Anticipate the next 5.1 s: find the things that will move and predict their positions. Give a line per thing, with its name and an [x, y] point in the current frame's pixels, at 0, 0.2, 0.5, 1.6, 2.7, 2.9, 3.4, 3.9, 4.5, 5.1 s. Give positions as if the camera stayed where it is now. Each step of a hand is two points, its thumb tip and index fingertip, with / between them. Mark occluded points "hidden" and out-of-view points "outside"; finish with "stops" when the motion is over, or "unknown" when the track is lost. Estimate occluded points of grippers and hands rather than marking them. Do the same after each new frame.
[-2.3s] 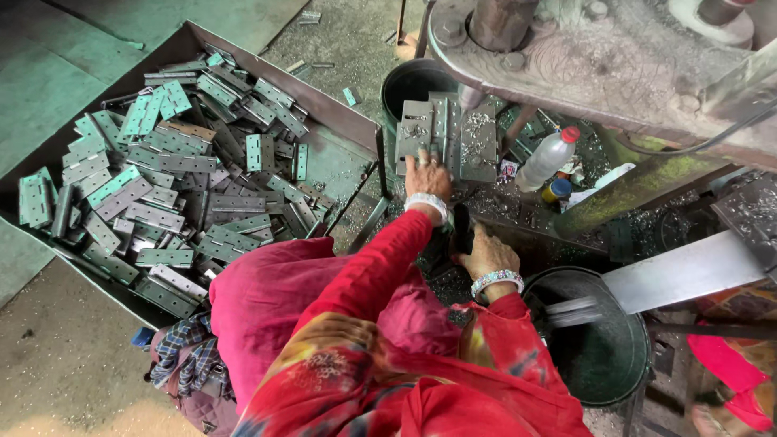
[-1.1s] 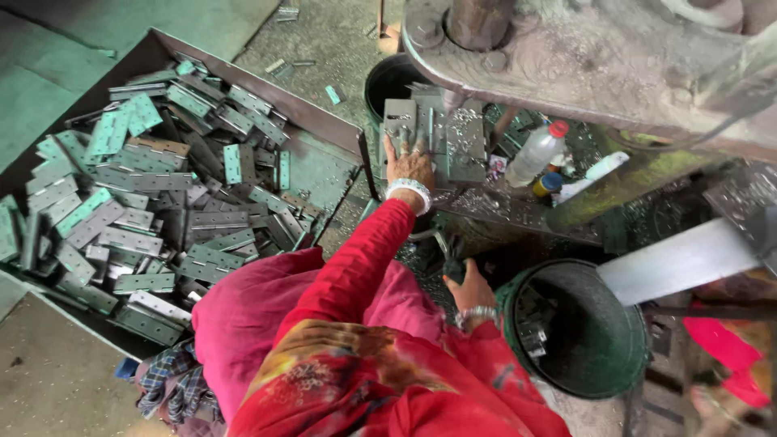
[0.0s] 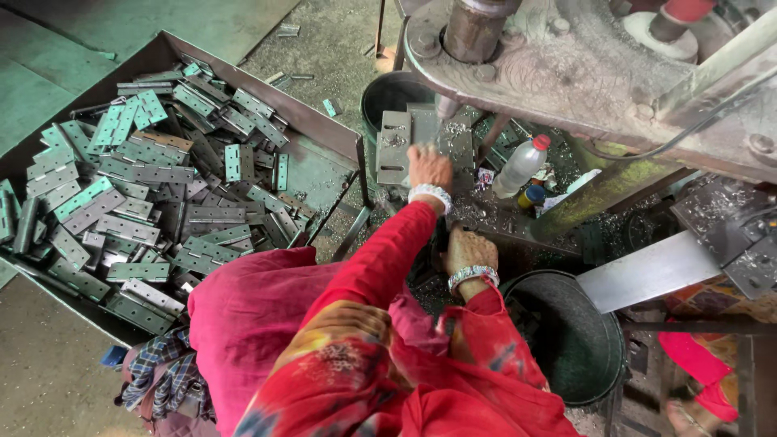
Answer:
cloth-wrapped lever handle: [442, 238] [440, 235] [439, 234] [446, 270] [459, 268] [452, 282] [459, 277] [454, 254] [446, 232] [451, 239]
steel hinge: [427, 148] [424, 167] [416, 168] [416, 145] [354, 169] [345, 170] [323, 172] stops
steel hinge: [239, 163] [239, 163] [239, 163] [239, 163] [239, 163] [239, 163] [252, 154] [301, 166] [418, 165] [419, 126]
left hand: [448, 161]/[440, 162] [437, 188]/[428, 185] [433, 190]/[418, 190] [431, 169]/[425, 151] [365, 176]/[358, 168] [305, 183]/[286, 183] [271, 172]/[254, 166] [317, 172]/[306, 172] [433, 209]/[425, 193] [434, 178]/[427, 173]
right hand: [443, 253]/[457, 238] [452, 252]/[460, 238] [455, 249]/[460, 236] [440, 272]/[460, 257] [448, 287]/[466, 273] [443, 293]/[464, 278] [450, 291]/[472, 277] [447, 277]/[468, 264] [450, 258]/[465, 239] [445, 273]/[464, 260]

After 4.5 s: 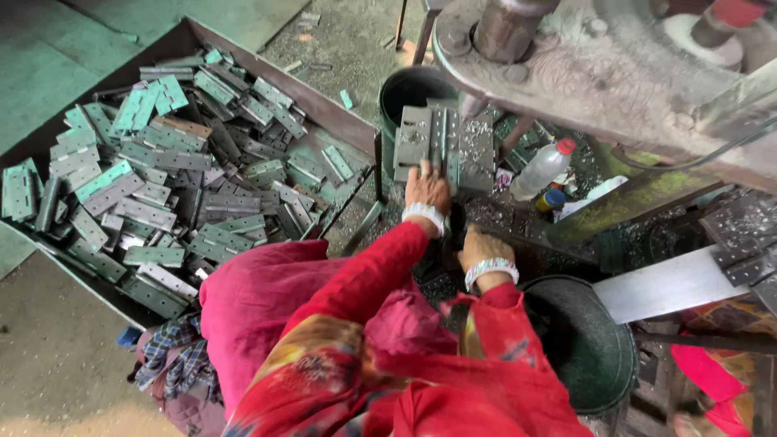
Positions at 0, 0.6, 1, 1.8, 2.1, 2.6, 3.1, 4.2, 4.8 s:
cloth-wrapped lever handle: [456, 227] [461, 233] [454, 256] [453, 264] [459, 246] [460, 232] [458, 231] [456, 256] [458, 260]
steel hinge: [435, 158] [437, 117] [435, 118] [435, 125] [436, 130] [447, 143] [429, 158] [428, 131] [431, 132]
left hand: [445, 203]/[438, 186] [447, 171]/[440, 165] [446, 177]/[439, 165] [448, 159]/[442, 140] [450, 165]/[437, 150] [461, 154]/[453, 149] [455, 185]/[437, 174] [453, 166]/[442, 143] [448, 165]/[439, 143]
right hand: [460, 253]/[476, 235] [453, 268]/[473, 255] [446, 273]/[468, 262] [450, 274]/[471, 262] [454, 269]/[475, 251] [458, 252]/[478, 235] [460, 265]/[476, 248] [450, 272]/[472, 256] [450, 273]/[474, 259]

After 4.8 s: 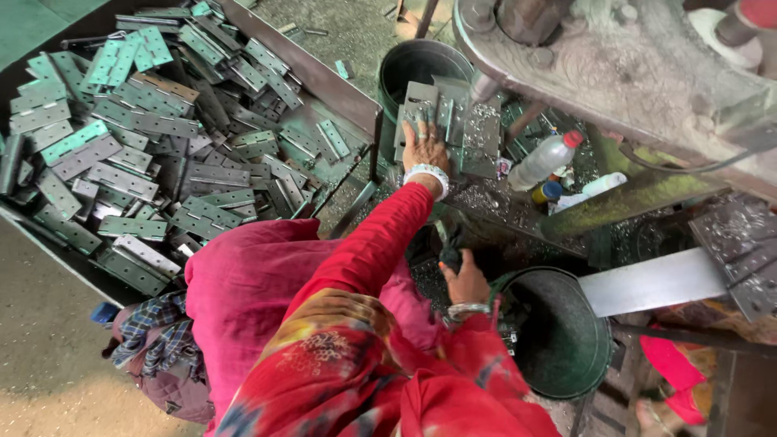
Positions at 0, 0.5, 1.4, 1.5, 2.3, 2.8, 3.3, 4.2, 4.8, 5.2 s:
cloth-wrapped lever handle: [452, 252] [451, 258] [459, 266] [463, 263] [479, 254] [471, 225] [457, 227] [456, 235] [446, 258] [446, 261]
steel hinge: [438, 121] [440, 117] [326, 151] hidden hidden hidden hidden hidden hidden hidden
steel hinge: [299, 143] [299, 143] [300, 133] [301, 132] [408, 200] [445, 153] [446, 123] [449, 107] [440, 118] [441, 114]
left hand: [448, 155]/[439, 131] [445, 139]/[441, 121] [311, 147]/[313, 131] [308, 139]/[315, 129] [409, 205]/[409, 186] [439, 163]/[433, 148] [450, 174]/[436, 164] [445, 158]/[439, 141] [442, 143]/[442, 122] [445, 139]/[438, 121]
right hand: [442, 265]/[467, 251] [442, 265]/[466, 249] [447, 274]/[470, 263] [448, 275]/[472, 265] [405, 219]/[420, 192] [456, 234]/[486, 211] [455, 257]/[474, 235] [443, 266]/[467, 255] [438, 268]/[461, 253] [436, 268]/[459, 255]

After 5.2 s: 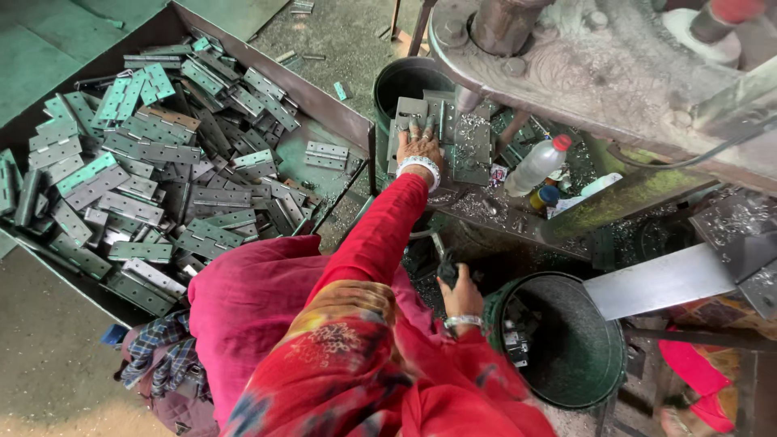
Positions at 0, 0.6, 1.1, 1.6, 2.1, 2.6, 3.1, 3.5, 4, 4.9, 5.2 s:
cloth-wrapped lever handle: [448, 268] [453, 228] [452, 225] [453, 246] [454, 252] [458, 241] [457, 253] [461, 261] [462, 233] [467, 236] [461, 233]
steel hinge: [325, 155] [325, 155] [325, 155] [325, 155] [325, 155] [325, 155] [325, 155] [325, 155] [340, 169] [448, 142] [446, 132]
steel hinge: [431, 125] [440, 164] [437, 173] [432, 147] [428, 151] [431, 136] [432, 131] [383, 170] hidden hidden hidden
left hand: [441, 149]/[434, 133] [447, 166]/[439, 150] [439, 192]/[437, 169] [438, 179]/[435, 166] [431, 180]/[433, 171] [437, 165]/[433, 150] [440, 163]/[434, 147] [386, 169]/[379, 160] [336, 179]/[335, 170] [445, 189]/[440, 185] [451, 179]/[442, 171]
right hand: [440, 276]/[462, 263] [459, 246]/[469, 237] [465, 244]/[469, 235] [447, 270]/[470, 255] [445, 267]/[467, 254] [446, 268]/[471, 254] [447, 274]/[469, 261] [451, 271]/[476, 256] [462, 225]/[477, 217] [457, 260]/[484, 231] [453, 261]/[477, 232]

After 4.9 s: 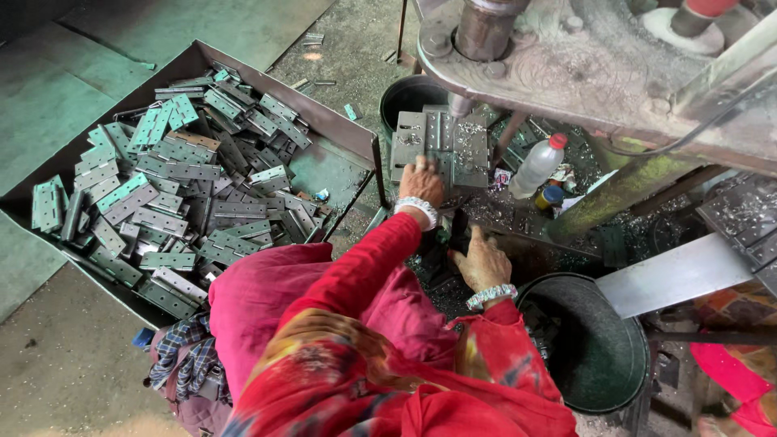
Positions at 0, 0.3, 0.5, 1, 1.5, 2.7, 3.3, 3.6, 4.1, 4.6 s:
cloth-wrapped lever handle: [459, 231] [454, 230] [458, 256] [452, 258] [457, 237] [449, 249] [448, 230] [447, 225] [450, 261] [446, 267]
steel hinge: [435, 143] [433, 134] [435, 127] [429, 110] [427, 145] [423, 130] [437, 153] [436, 172] [426, 148] [423, 153]
left hand: [438, 189]/[433, 186] [444, 180]/[435, 174] [445, 168]/[436, 158] [443, 178]/[431, 155] [440, 169]/[432, 154] [437, 159]/[426, 146] [443, 161]/[442, 159] [450, 190]/[430, 166] [448, 168]/[431, 158] [437, 172]/[431, 153]
right hand: [450, 255]/[475, 225] [448, 257]/[469, 229] [447, 273]/[472, 253] [446, 273]/[470, 255] [450, 263]/[471, 243] [444, 269]/[467, 255] [452, 247]/[466, 233] [461, 239]/[465, 233] [444, 271]/[466, 255] [442, 272]/[466, 259]

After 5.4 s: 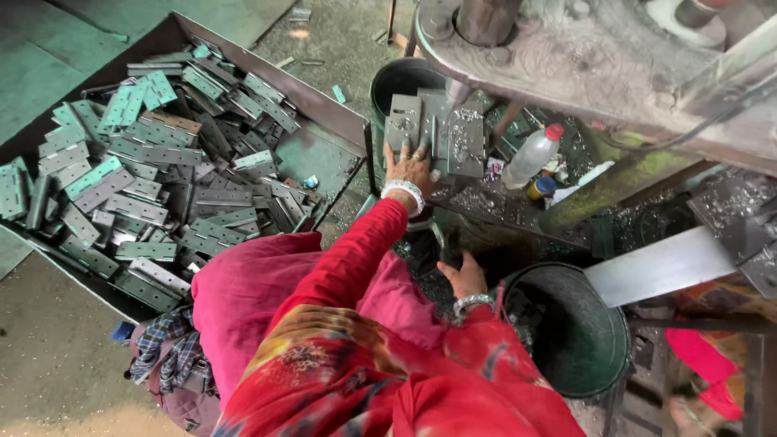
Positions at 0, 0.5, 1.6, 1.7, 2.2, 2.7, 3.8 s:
cloth-wrapped lever handle: [450, 251] [451, 247] [452, 233] [447, 247] [453, 254] [447, 221] [450, 231]
steel hinge: [422, 143] [421, 141] [422, 129] [419, 121] [427, 115] [422, 142] [419, 126]
left hand: [439, 172]/[429, 154] [436, 170]/[427, 159] [433, 156]/[424, 140] [434, 154]/[426, 139] [437, 143]/[429, 131] [431, 166]/[421, 160] [435, 160]/[425, 139]
right hand: [438, 258]/[465, 243] [439, 256]/[462, 245] [439, 253]/[462, 244] [440, 257]/[462, 247] [436, 263]/[458, 253] [442, 244]/[465, 221] [446, 253]/[467, 238]

